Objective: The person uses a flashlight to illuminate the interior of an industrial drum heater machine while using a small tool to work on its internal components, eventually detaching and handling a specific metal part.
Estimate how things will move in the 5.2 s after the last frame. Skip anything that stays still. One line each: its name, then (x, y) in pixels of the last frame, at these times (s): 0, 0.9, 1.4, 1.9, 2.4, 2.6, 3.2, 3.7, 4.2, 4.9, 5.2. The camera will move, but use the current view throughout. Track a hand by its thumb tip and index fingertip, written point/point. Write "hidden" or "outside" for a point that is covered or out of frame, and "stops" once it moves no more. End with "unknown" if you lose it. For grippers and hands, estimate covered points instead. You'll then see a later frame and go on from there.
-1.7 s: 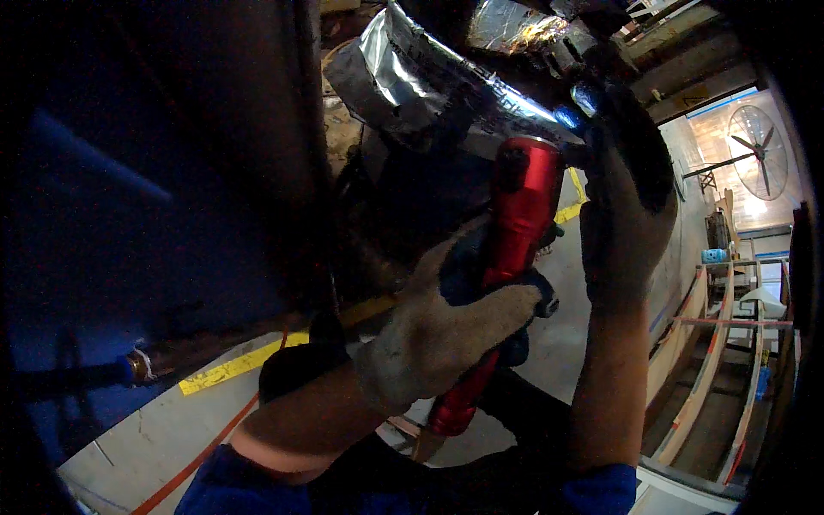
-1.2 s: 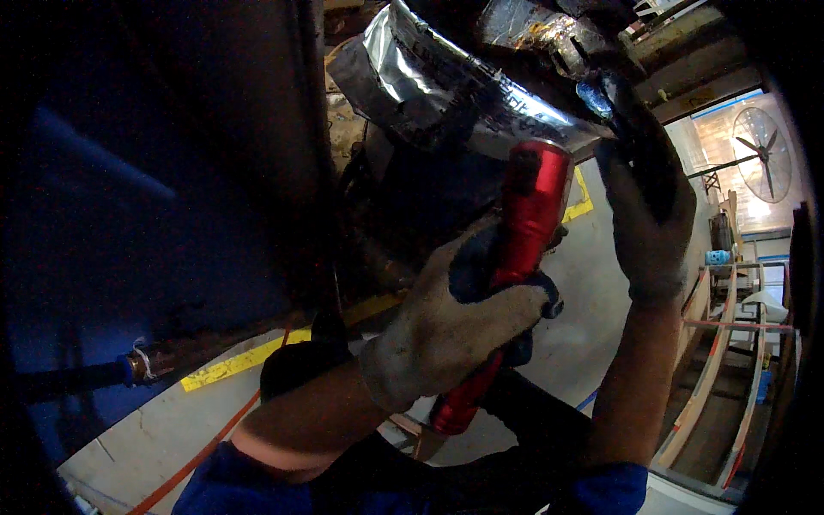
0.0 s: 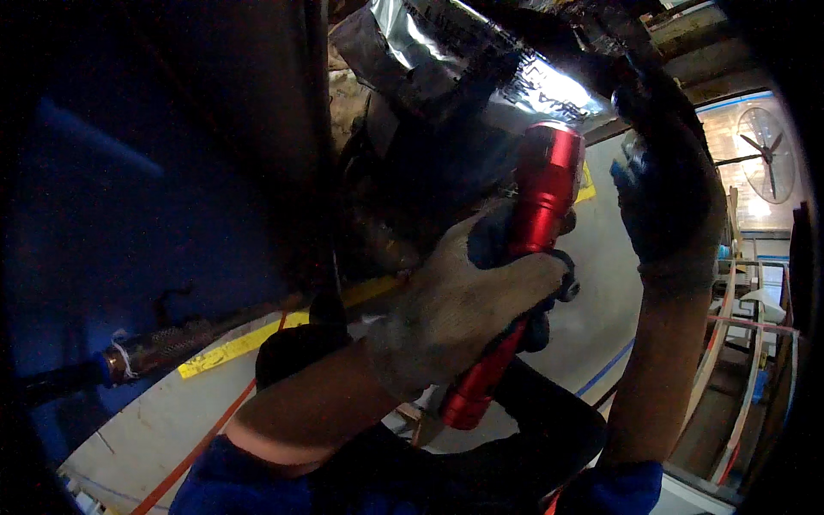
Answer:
left hand: (563, 261)/(552, 228) (550, 264)/(550, 219) (549, 265)/(548, 217) (546, 260)/(545, 220) (553, 260)/(549, 221) stops
right hand: (635, 129)/(640, 78) (642, 131)/(652, 83) (639, 142)/(642, 103) (648, 130)/(653, 100) (638, 133)/(651, 98) (641, 132)/(653, 95) (656, 129)/(665, 96) (668, 129)/(649, 92) (657, 132)/(665, 93) (651, 131)/(665, 103) (640, 129)/(650, 107)

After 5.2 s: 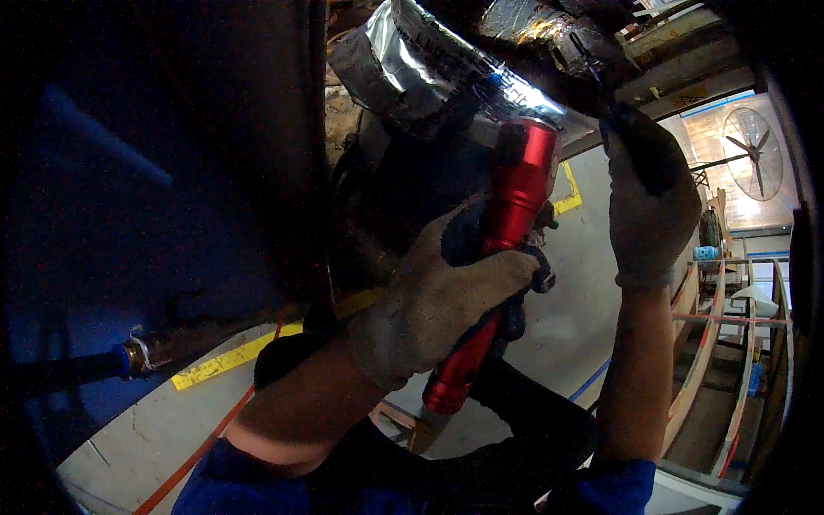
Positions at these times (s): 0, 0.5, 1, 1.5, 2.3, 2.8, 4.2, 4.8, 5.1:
left hand: (534, 258)/(528, 228) (537, 258)/(529, 226) (537, 255)/(531, 228) (536, 257)/(530, 226) (531, 281)/(528, 231) (543, 278)/(536, 232) (534, 265)/(530, 234) (523, 262)/(524, 226) (528, 261)/(527, 225)
right hand: (612, 137)/(622, 116) (630, 143)/(636, 116) (625, 133)/(635, 107) (620, 132)/(632, 108) (603, 125)/(603, 107) (606, 126)/(612, 101) (583, 151)/(589, 124) (594, 142)/(602, 113) (614, 137)/(629, 112)

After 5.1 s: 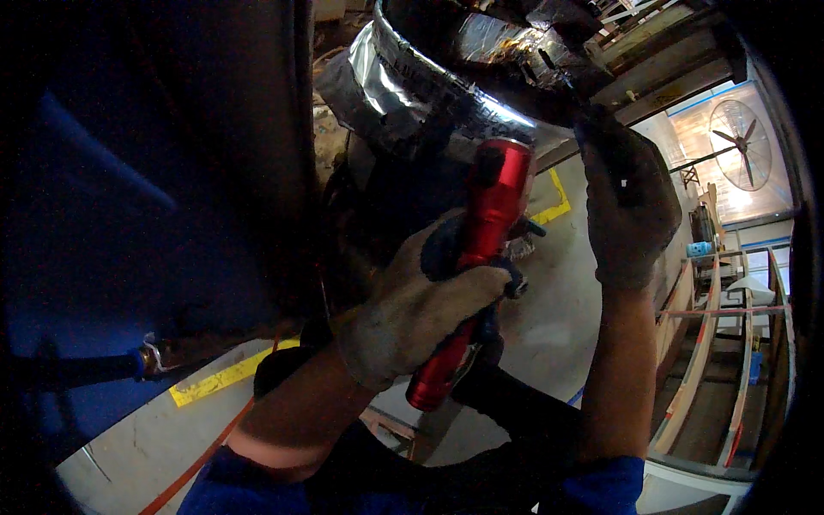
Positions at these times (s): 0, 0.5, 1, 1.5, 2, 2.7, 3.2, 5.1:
red flashlight: (479, 268) (488, 269) (475, 264) (476, 267) (483, 267) (500, 272) (527, 271) (425, 254)
small thin screwdriver-like tool: (566, 85) (572, 87) (564, 83) (567, 84) (573, 86) (597, 117) (587, 102) (609, 115)
left hand: (507, 270)/(508, 236) (518, 276)/(512, 244) (507, 272)/(505, 239) (510, 273)/(506, 243) (505, 273)/(505, 242) (508, 285)/(506, 248) (543, 284)/(529, 252) (447, 329)/(424, 311)
right hand: (592, 146)/(606, 120) (599, 139)/(591, 121) (599, 132)/(566, 142) (556, 152)/(579, 125) (610, 163)/(604, 127) (600, 175)/(602, 152) (590, 174)/(593, 144) (610, 165)/(606, 135)

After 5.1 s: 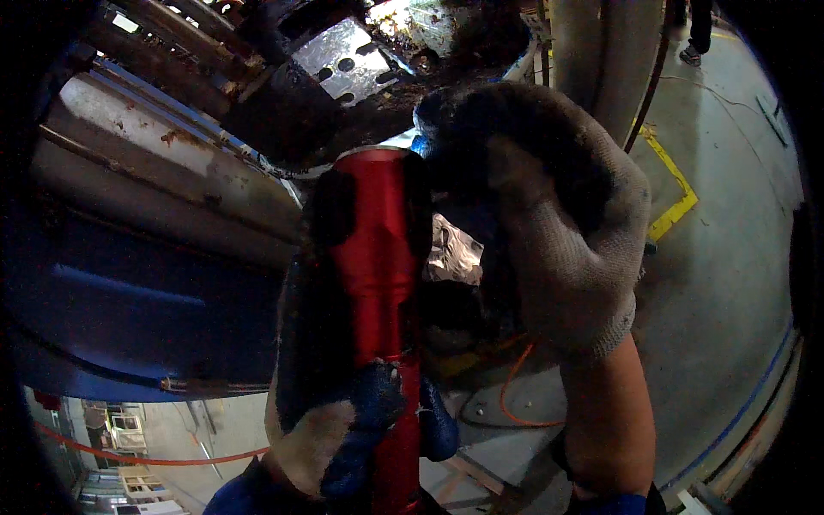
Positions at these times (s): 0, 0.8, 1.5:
red flashlight: (385, 328) (394, 327) (342, 359)
small thin screwdriver-like tool: (409, 72) (391, 78) (408, 67)
left hand: (384, 409)/(395, 383) (382, 367)/(377, 300) (318, 386)/(319, 267)
right hand: (486, 156)/(470, 98) (460, 132)/(450, 88) (454, 128)/(477, 94)

